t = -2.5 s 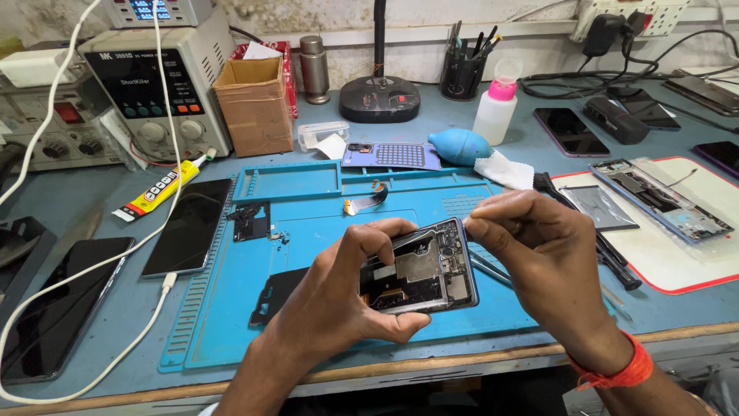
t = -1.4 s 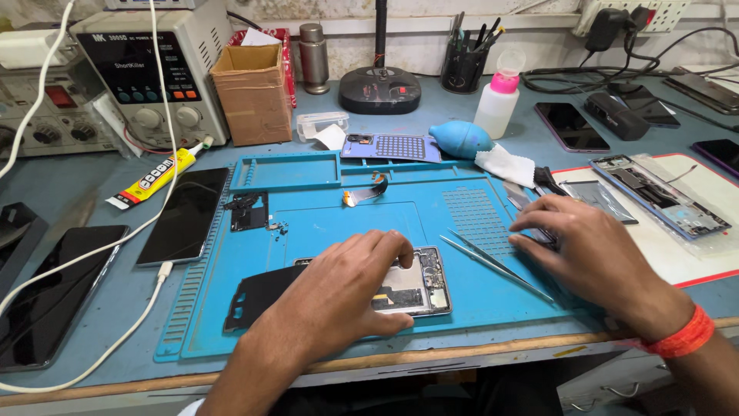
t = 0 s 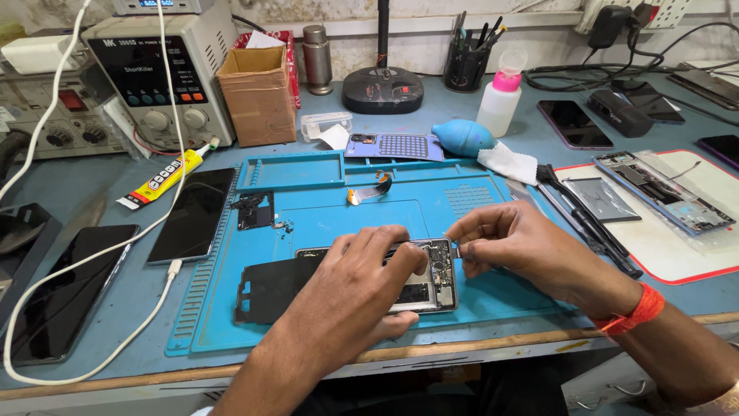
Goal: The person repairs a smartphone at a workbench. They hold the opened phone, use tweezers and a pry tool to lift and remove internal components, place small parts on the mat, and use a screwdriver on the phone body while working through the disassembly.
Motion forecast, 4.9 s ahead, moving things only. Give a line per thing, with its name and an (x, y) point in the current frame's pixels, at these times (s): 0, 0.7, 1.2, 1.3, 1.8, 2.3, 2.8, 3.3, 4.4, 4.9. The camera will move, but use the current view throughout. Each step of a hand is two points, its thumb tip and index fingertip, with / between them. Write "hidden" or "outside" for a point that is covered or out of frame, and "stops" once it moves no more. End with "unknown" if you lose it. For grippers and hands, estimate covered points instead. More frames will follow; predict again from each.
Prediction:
opened smartphone with black foil flap: (398, 278) (398, 283) (387, 282) (387, 282) (387, 282) (387, 282) (387, 282) (407, 281) (392, 225) (387, 217)
small SIM tray: hidden (455, 242) (434, 248) (413, 240) (342, 212) (300, 196) stops
left hand: (411, 324)/(416, 260) (417, 315)/(412, 254) (426, 252)/(425, 245) (398, 230)/(400, 220) (307, 198)/(308, 190) (291, 197)/(300, 182) (407, 309)/(407, 237) (405, 315)/(417, 239) (405, 231)/(359, 188) (424, 230)/(350, 180)
right hand: (466, 251)/(449, 244) (469, 243)/(455, 205) (446, 260)/(444, 208) (462, 255)/(462, 211) (483, 297)/(483, 277) (487, 293)/(485, 271) (502, 279)/(501, 257) (483, 262)/(476, 225) (474, 253)/(443, 239) (499, 274)/(498, 240)

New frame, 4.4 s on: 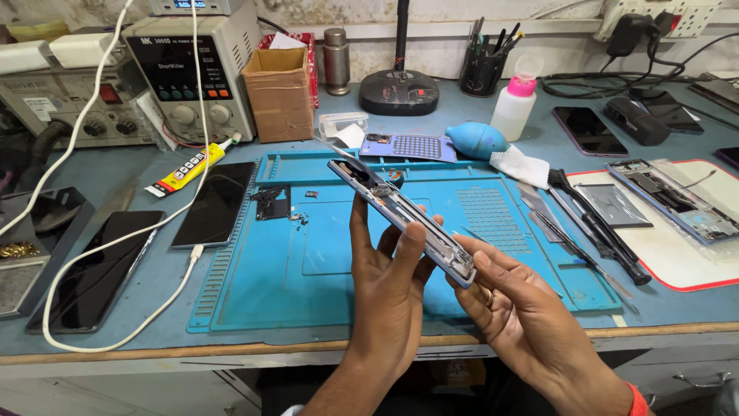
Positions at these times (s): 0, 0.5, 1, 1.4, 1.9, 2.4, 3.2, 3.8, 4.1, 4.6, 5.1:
metal tweezers: (468, 239) (468, 239) (509, 253) (543, 241) (539, 244) (514, 256) (484, 250) (452, 280) (451, 280) (446, 279) (452, 282)
left hand: (414, 229)/(372, 187) (433, 228)/(363, 179) (418, 226)/(383, 186) (361, 222)/(417, 209) (353, 228)/(409, 210) (356, 227)/(410, 210) (365, 229)/(409, 212) (375, 230)/(401, 205) (376, 230)/(401, 206) (377, 231)/(401, 203) (366, 230)/(400, 212)
right hand: (483, 256)/(452, 241) (506, 277)/(508, 243) (521, 259)/(531, 256) (555, 244)/(550, 236) (536, 256)/(538, 234) (507, 272)/(516, 246) (488, 268)/(480, 261) (430, 317)/(428, 283) (431, 319)/(427, 283) (432, 322)/(433, 289) (427, 320)/(423, 280)

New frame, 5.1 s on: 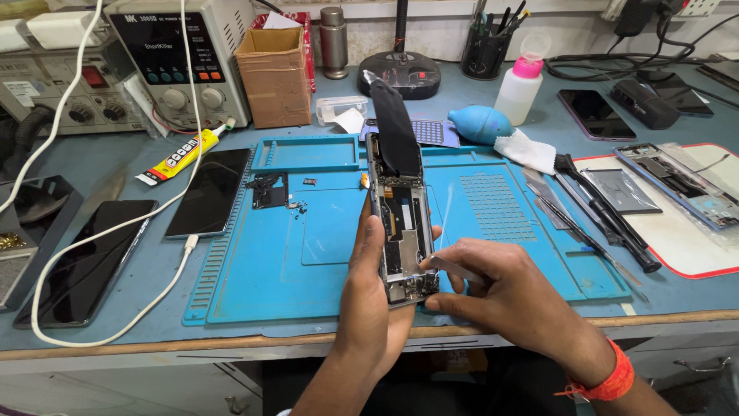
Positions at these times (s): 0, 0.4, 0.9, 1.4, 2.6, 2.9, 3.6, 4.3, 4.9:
opened smartphone with black foil flap: (402, 223) (397, 223) (396, 222) (402, 220) (377, 223) (380, 221) (352, 219) (256, 209) (337, 214)
metal tweezers: (462, 272) (465, 273) (465, 273) (456, 275) (506, 215) (503, 215) (518, 207) (365, 170) (424, 165)
small circuit board with thin white cable: hidden hidden hidden hidden (473, 245) (472, 251) (489, 238) (376, 196) hidden
left hand: (368, 219)/(402, 199) (362, 218)/(387, 187) (362, 218)/(390, 189) (387, 233)/(385, 187) (334, 226)/(378, 193) (333, 226)/(383, 187) (306, 222)/(353, 186) (212, 227)/(247, 182) (287, 216)/(333, 184)
right hand: (430, 309)/(426, 269) (435, 308)/(427, 255) (434, 306)/(432, 270) (423, 296)/(433, 269) (489, 251)/(483, 218) (488, 256)/(485, 223) (507, 242)/(499, 212) (377, 207)/(371, 166) (416, 187)/(428, 185)

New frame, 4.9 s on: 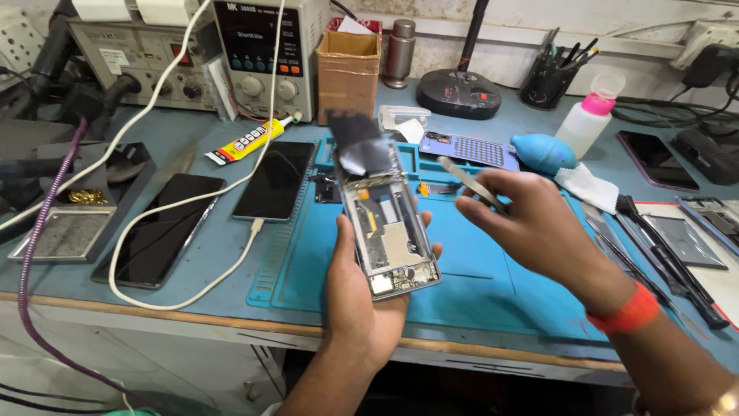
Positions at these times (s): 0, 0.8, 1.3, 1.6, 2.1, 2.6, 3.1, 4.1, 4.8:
opened smartphone with black foil flap: (386, 222) (412, 223) (413, 226) (414, 225) (416, 224) (415, 224) (413, 227) (415, 227) (423, 229)
metal tweezers: (475, 186) (508, 263) (454, 276) (451, 276) (442, 296) (444, 292) (494, 267) (525, 233) (555, 230)
left hand: (338, 216)/(385, 192) (371, 219)/(407, 194) (384, 227)/(402, 186) (391, 231)/(404, 188) (394, 236)/(402, 192) (389, 232)/(402, 189) (376, 229)/(400, 191) (376, 226)/(404, 189) (371, 223)/(424, 198)
right hand: (465, 207)/(475, 207) (468, 279)/(470, 277) (428, 297)/(432, 284) (429, 300)/(432, 287) (429, 306)/(433, 290) (431, 302)/(436, 288) (453, 265)/(472, 280) (479, 252)/(480, 257) (570, 207)/(533, 226)

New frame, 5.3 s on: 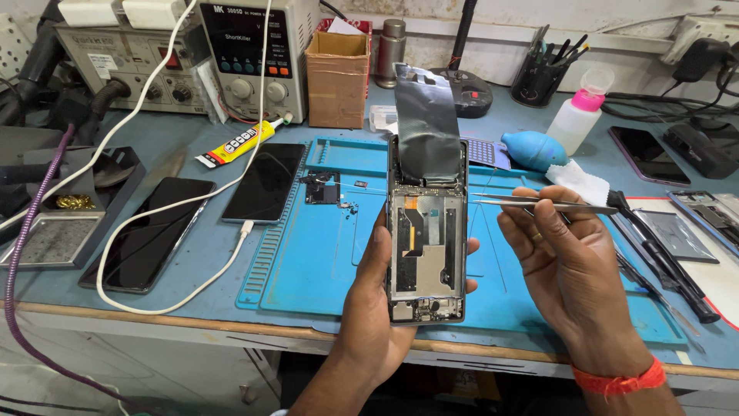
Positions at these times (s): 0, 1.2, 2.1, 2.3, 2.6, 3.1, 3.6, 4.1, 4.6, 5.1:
opened smartphone with black foil flap: (427, 231) (426, 229) (418, 228) (454, 220) (436, 227) (409, 233) (402, 232) (400, 230) stops
metal tweezers: (543, 205) (544, 216) (524, 221) (503, 228) (527, 227) (558, 208) (527, 247) (472, 267) (487, 257) (524, 294)
left hand: (374, 224)/(423, 194) (374, 224)/(420, 195) (393, 235)/(409, 190) (442, 266)/(436, 202) (419, 250)/(421, 194) (368, 224)/(409, 203) (370, 224)/(401, 198) (374, 231)/(396, 192) (363, 227)/(405, 202) (369, 232)/(398, 195)
right hand: (549, 204)/(540, 192) (551, 213)/(546, 209) (505, 243)/(481, 230) (472, 249)/(459, 239) (496, 240)/(482, 250) (521, 221)/(504, 236) (468, 259)/(478, 250) (426, 299)/(436, 291) (447, 277)/(450, 278) (537, 278)/(486, 306)

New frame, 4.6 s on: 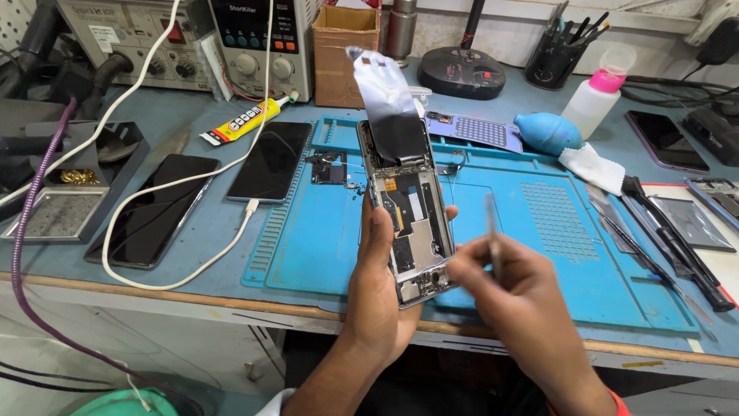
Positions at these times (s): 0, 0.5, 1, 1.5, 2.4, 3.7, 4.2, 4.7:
opened smartphone with black foil flap: (406, 214) (403, 212) (402, 212) (401, 211) (411, 211) (391, 217) (406, 214) (396, 216)
metal tweezers: (495, 243) (532, 281) (533, 279) (533, 280) (503, 244) (552, 258) (566, 294) (552, 304)
left hand: (370, 209)/(413, 185) (377, 214)/(407, 178) (374, 210)/(406, 175) (379, 213)/(402, 174) (378, 212)/(413, 180) (349, 209)/(406, 180) (345, 202)/(425, 170) (331, 208)/(417, 174)
right hand: (454, 262)/(457, 264) (548, 265)/(493, 292) (506, 267)/(492, 270) (499, 266)/(490, 267) (503, 230)/(485, 236) (552, 251)/(518, 251) (535, 289)/(536, 276) (533, 296)/(531, 283)

